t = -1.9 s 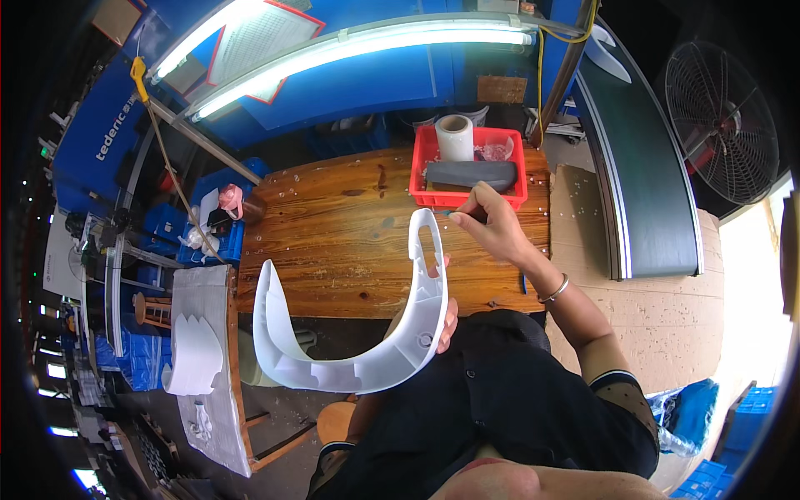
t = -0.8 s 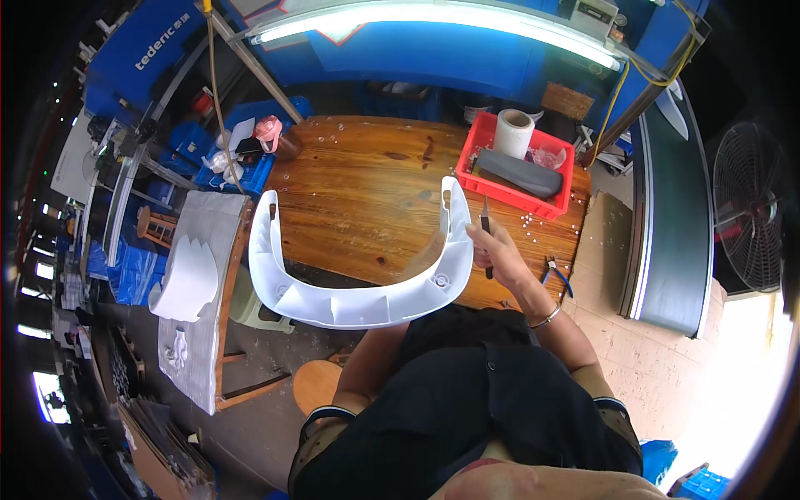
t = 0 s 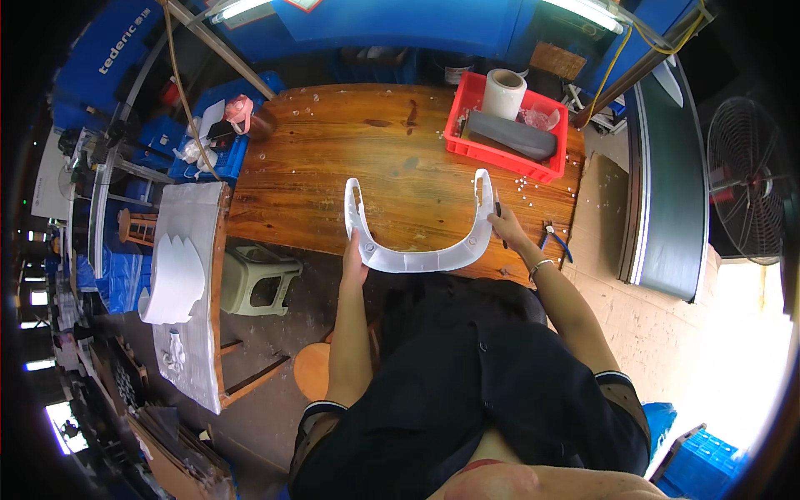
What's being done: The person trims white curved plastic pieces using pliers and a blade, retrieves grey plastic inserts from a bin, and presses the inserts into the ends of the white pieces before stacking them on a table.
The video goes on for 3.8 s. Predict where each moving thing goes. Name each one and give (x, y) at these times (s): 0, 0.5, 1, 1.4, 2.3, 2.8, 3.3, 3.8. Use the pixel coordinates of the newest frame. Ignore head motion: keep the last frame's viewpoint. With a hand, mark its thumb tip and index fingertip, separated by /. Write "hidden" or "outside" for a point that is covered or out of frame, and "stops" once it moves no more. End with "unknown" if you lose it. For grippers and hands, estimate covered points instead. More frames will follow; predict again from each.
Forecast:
white curved plastic piece: (422, 260) (424, 245) (503, 310) stops
thin dark trimming blade: (499, 211) (512, 230) stops
grey plastic insert: hidden hidden hidden hidden (566, 425) (552, 376) (353, 215) (363, 177)
grey plastic insert: hidden hidden hidden hidden hidden outside (532, 251) (505, 189)
left hand: (352, 227)/(365, 223) (354, 208)/(360, 209) (391, 176)/(387, 172) (568, 414)/(570, 411) (571, 429)/(574, 422) (556, 381)/(561, 371) (361, 209)/(363, 209) (369, 181)/(355, 182)
right hand: (490, 217)/(490, 217) (500, 224)/(517, 232) (563, 321)/(564, 321) (533, 479)/(532, 478) (480, 488)/(474, 493) outside (544, 248)/(533, 247) (495, 194)/(514, 200)

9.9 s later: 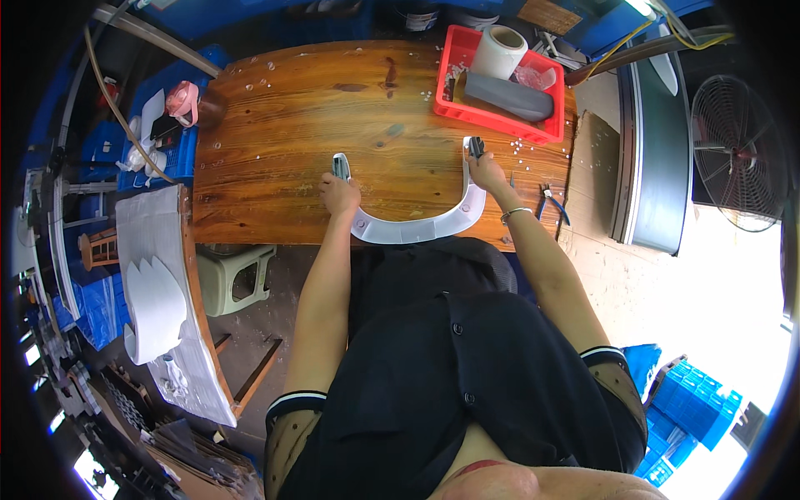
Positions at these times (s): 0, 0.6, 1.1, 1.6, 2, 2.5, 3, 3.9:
white curved plastic piece: (415, 230) (418, 230) (416, 233) (417, 232) (417, 230) (414, 228) (426, 264) (407, 276)
grey plastic insert: (340, 167) (343, 167) (342, 169) (341, 175) (341, 172) (306, 164) (293, 197) (298, 199)
grey plastic insert: (475, 147) (475, 147) (471, 155) (467, 155) (469, 154) (503, 142) (532, 169) (521, 181)
left hand: (352, 180)/(329, 179) (352, 180)/(329, 180) (356, 184)/(331, 183) (357, 184)/(330, 186) (349, 171)/(338, 176) (306, 160)/(315, 150) (294, 194)/(294, 170) (289, 183)/(301, 175)
right hand: (463, 162)/(478, 161) (468, 158)/(485, 159) (465, 176)/(484, 169) (464, 172)/(483, 161) (461, 168)/(481, 161) (515, 134)/(496, 123) (531, 172)/(519, 150) (527, 155)/(516, 152)

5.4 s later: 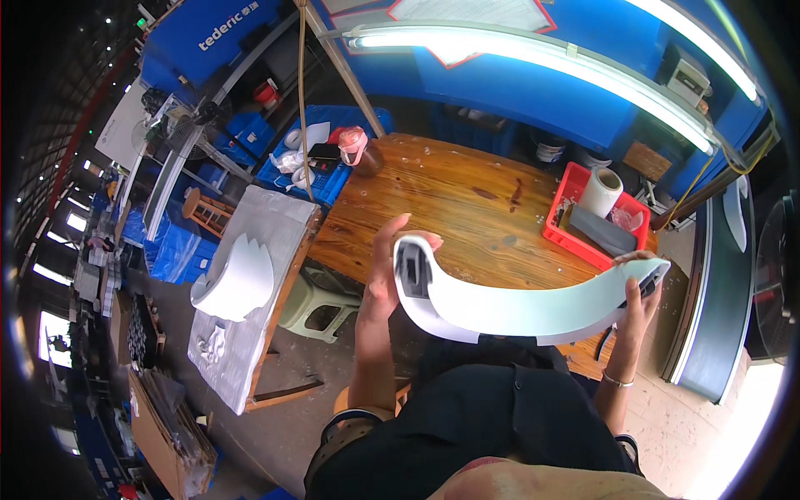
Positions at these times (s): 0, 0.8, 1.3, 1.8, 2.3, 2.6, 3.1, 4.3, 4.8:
white curved plastic piece: (512, 315) (417, 264) (455, 294) (435, 304) (352, 303) (275, 300) (225, 281) hidden hidden
grey plastic insert: (414, 269) (356, 152) (368, 183) (350, 209) (297, 209) (199, 247) hidden hidden hidden
grey plastic insert: (649, 282) (528, 214) (556, 227) (537, 236) (446, 264) (306, 215) hidden hidden hidden
left hand: (390, 279)/(417, 229) (504, 289)/(485, 272) (404, 279)/(380, 268) (417, 302)/(410, 291) (342, 306)/(338, 292) (248, 299)/(257, 295) (197, 281)/(205, 286) (510, 286)/(505, 280) (523, 313)/(517, 300)
right hand: (630, 276)/(638, 254) (558, 210)/(512, 218) (575, 220)/(536, 236) (550, 224)/(516, 246) (451, 186)/(456, 213) (402, 190)/(400, 190) (433, 230)/(430, 233) (574, 345)/(567, 352) (708, 268)/(719, 271)

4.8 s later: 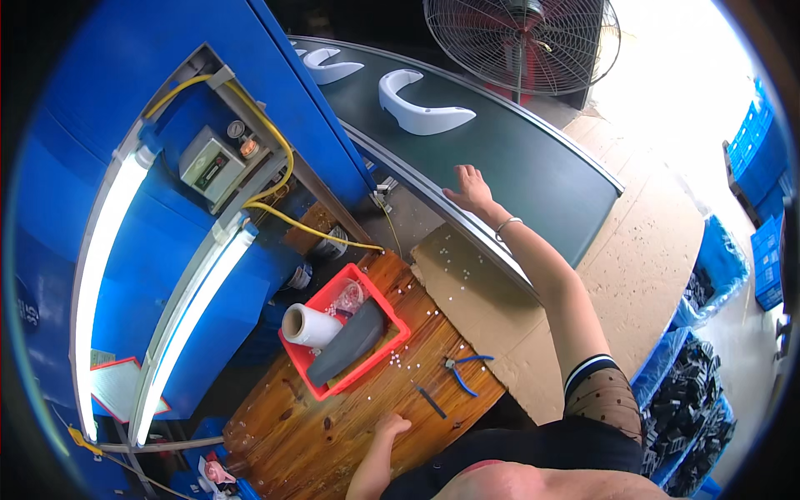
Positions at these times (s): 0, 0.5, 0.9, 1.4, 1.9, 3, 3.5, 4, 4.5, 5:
white curved plastic piece: (410, 115) (400, 104) (445, 139) (371, 408) outside outside outside outside outside outside
blue-handled pliers: (462, 370) (462, 370) (462, 370) (462, 370) (459, 355) (380, 489) (377, 490) (378, 488) (377, 497) outside
left hand: (405, 425)/(394, 420) (404, 432)/(390, 427) (400, 416)/(398, 421) (408, 400)/(392, 388) outside/(317, 491) (285, 491)/(280, 466) (286, 497)/(279, 471) (290, 495)/(279, 472) (294, 497)/(285, 478) outside/(288, 481)
right hand: (442, 193)/(454, 171) (420, 136)/(425, 106) (463, 180)/(468, 162) (465, 441)/(453, 430) (479, 376)/(475, 338) outside/(398, 496) outside/(401, 496) outside/(396, 489) outside/(408, 497) outside

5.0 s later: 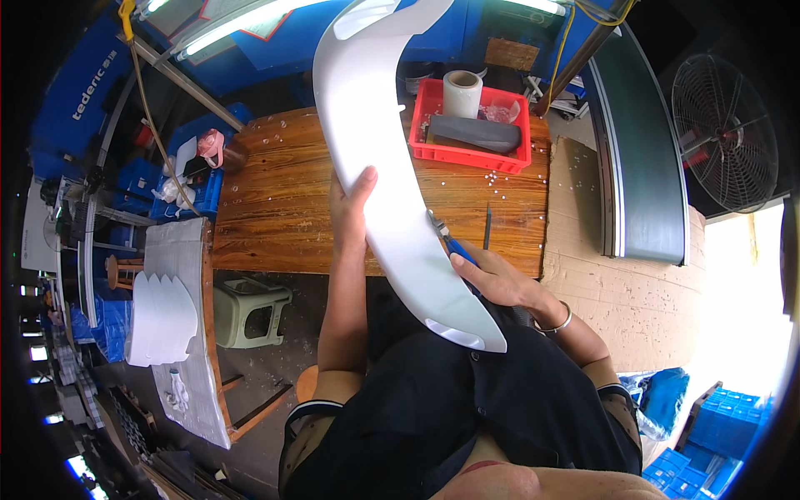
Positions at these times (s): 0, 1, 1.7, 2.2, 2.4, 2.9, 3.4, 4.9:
thin dark trimming blade: (488, 227) hidden hidden hidden hidden hidden hidden (486, 196)
white curved plastic piece: (388, 187) (410, 192) (418, 191) (422, 193) (423, 194) (426, 194) (425, 202) (406, 227)
blue-handled pliers: (449, 240) (448, 177) (456, 179) (459, 179) (460, 180) (461, 180) (459, 186) (528, 231)
left hand: (372, 168)/(363, 154) (400, 194)/(414, 191) (411, 199)/(424, 191) (418, 202)/(422, 190) (420, 203)/(425, 191) (421, 201)/(431, 195) (422, 210)/(426, 199) (409, 240)/(425, 234)
right hand: (454, 255)/(460, 271) (453, 191)/(447, 202) (459, 190)/(456, 204) (461, 193)/(460, 208) (464, 194)/(460, 208) (465, 194)/(465, 213) (463, 198)/(464, 217) (463, 216)/(458, 205)

